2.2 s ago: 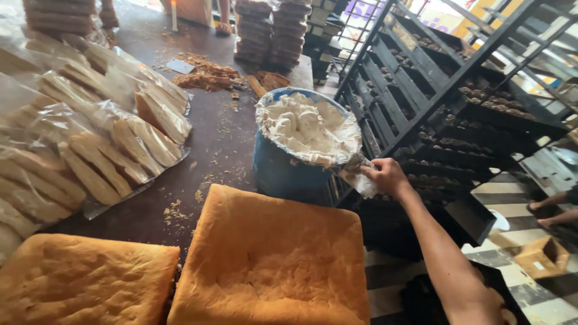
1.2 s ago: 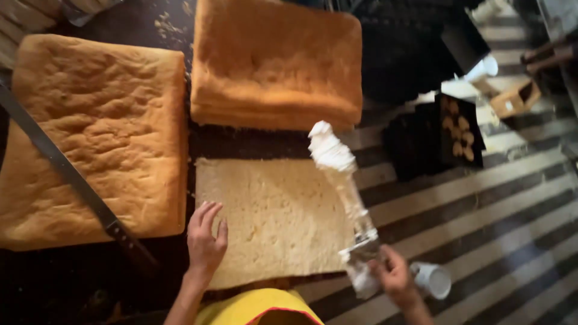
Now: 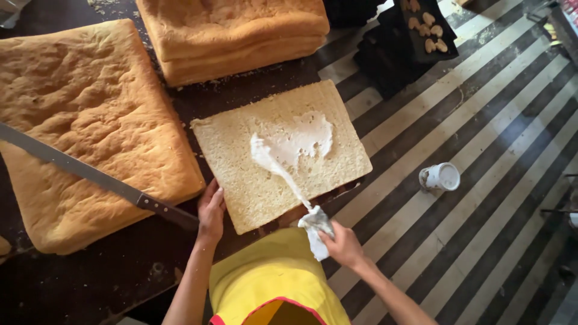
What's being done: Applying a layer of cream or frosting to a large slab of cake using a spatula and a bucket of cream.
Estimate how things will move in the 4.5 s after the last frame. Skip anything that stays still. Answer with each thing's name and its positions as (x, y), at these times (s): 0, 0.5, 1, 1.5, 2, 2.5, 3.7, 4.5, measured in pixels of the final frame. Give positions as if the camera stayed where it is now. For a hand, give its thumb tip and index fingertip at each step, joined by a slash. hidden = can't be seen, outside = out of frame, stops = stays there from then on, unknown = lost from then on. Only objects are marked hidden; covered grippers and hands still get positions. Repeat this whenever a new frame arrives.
long frosting spatula with black handle: (294, 187) (336, 169) (349, 169) (344, 166) stops
crumpled printed paper wrap: (316, 231) (345, 211) (344, 212) (351, 206) (382, 213) (388, 223) (331, 211) (359, 216)
left hand: (220, 189)/(223, 175) (219, 194)/(217, 179) (322, 230)/(323, 223) (354, 216)/(354, 217) (385, 219)/(383, 218) (375, 238)/(378, 235) (313, 216)/(318, 213) (325, 221)/(331, 218)
right hand: (320, 232)/(326, 228) (351, 212)/(355, 213) (352, 213)/(346, 212) (374, 217)/(352, 212) (370, 243)/(366, 236) (406, 218)/(401, 212) (334, 216)/(335, 205) (380, 242)/(385, 237)

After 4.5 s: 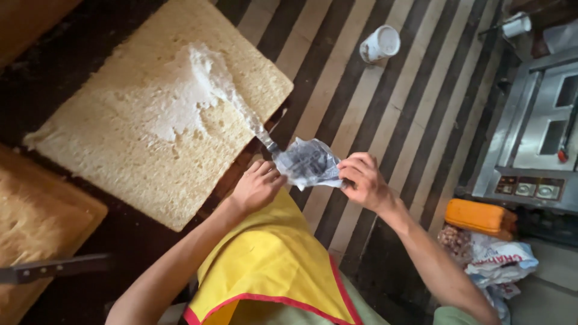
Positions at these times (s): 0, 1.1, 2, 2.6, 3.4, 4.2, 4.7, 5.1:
crumpled printed paper wrap: (309, 164) (368, 169) (361, 148) (353, 136) (384, 136) (338, 120) (313, 123) (328, 148)
left hand: (277, 187)/(282, 179) (361, 147)/(364, 128) (334, 150)/(328, 156) (317, 91)/(309, 87) (393, 133)/(383, 134) (304, 98)/(294, 96) (301, 134)/(303, 130) (313, 152)/(320, 138)
right hand: (341, 182)/(342, 176) (403, 175)/(404, 177) (386, 168)/(389, 166) (409, 168)/(404, 166) (373, 163)/(377, 152) (338, 148)/(347, 149) (331, 145)/(336, 149) (354, 144)/(332, 130)

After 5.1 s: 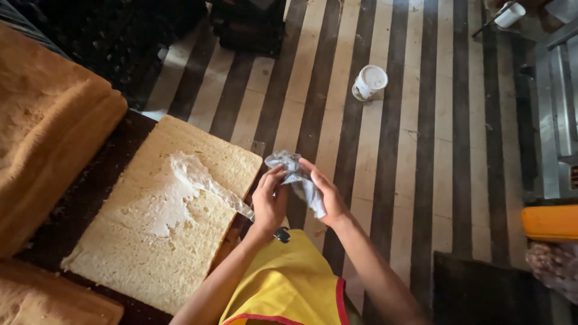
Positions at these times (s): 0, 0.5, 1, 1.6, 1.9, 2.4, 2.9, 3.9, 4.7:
long frosting spatula with black handle: (226, 196) (226, 196) (226, 196) (226, 196) (226, 196) (225, 193) (232, 197) (236, 204) (190, 269)
crumpled printed paper wrap: (296, 179) (310, 170) (292, 174) (302, 191) (294, 207) (295, 219) (301, 220) (308, 223) (280, 237)
left hand: (283, 185)/(285, 172) (300, 198)/(307, 185) (295, 197)/(305, 195) (303, 234)/(304, 217) (307, 247)/(300, 226) (301, 244)/(293, 220) (285, 256)/(287, 239) (195, 282)/(186, 275) (173, 287)/(171, 264)
right hand: (316, 171)/(300, 162) (317, 178)/(322, 159) (295, 198)/(301, 175) (327, 209)/(308, 203) (322, 220)/(304, 212) (296, 216)/(295, 205) (297, 217)/(306, 210) (300, 214)/(309, 211) (275, 238)/(288, 234)

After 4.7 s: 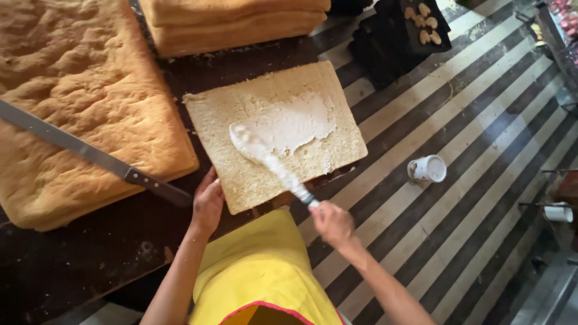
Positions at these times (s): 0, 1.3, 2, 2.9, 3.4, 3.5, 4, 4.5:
long frosting spatula with black handle: (284, 176) (336, 151) (267, 171) (270, 190) (348, 183) (365, 173) (318, 197) (273, 227)
crumpled printed paper wrap: (315, 209) (348, 191) (304, 233) (317, 244) (371, 225) (379, 213) (331, 258) (330, 277)
left hand: (217, 179)/(223, 160) (203, 159)/(226, 149) (195, 152)/(211, 134) (194, 151)/(210, 133) (203, 161)/(223, 150) (204, 161)/(224, 151) (215, 177)/(232, 167) (215, 178)/(231, 170)
right hand: (312, 207)/(321, 212) (347, 172)/(354, 180) (303, 206)/(300, 221) (307, 224)/(310, 241) (365, 214)/(370, 214) (373, 203)/(379, 205) (331, 235)/(329, 249) (322, 261)/(324, 271)

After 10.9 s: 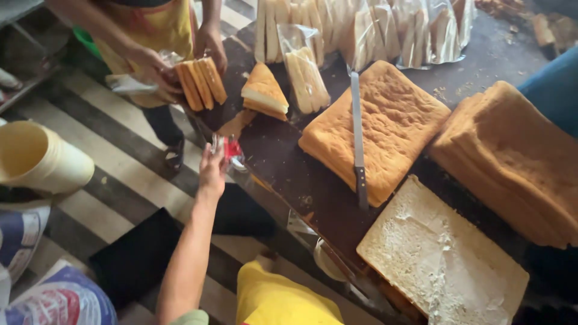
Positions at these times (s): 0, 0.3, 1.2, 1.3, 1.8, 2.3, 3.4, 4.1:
long frosting spatula with black handle: hidden (426, 318) (415, 301) (396, 283) (403, 295) outside (412, 274) (383, 320)
small red and clear packet: (231, 150) (238, 117) hidden hidden hidden hidden hidden hidden
left hand: (218, 149)/(217, 141) (245, 169)/(232, 156) (379, 239)/(383, 230) (380, 229)/(387, 224) (378, 213)/(392, 217) (380, 214)/(392, 217) (379, 210)/(389, 209) (376, 207)/(389, 207)

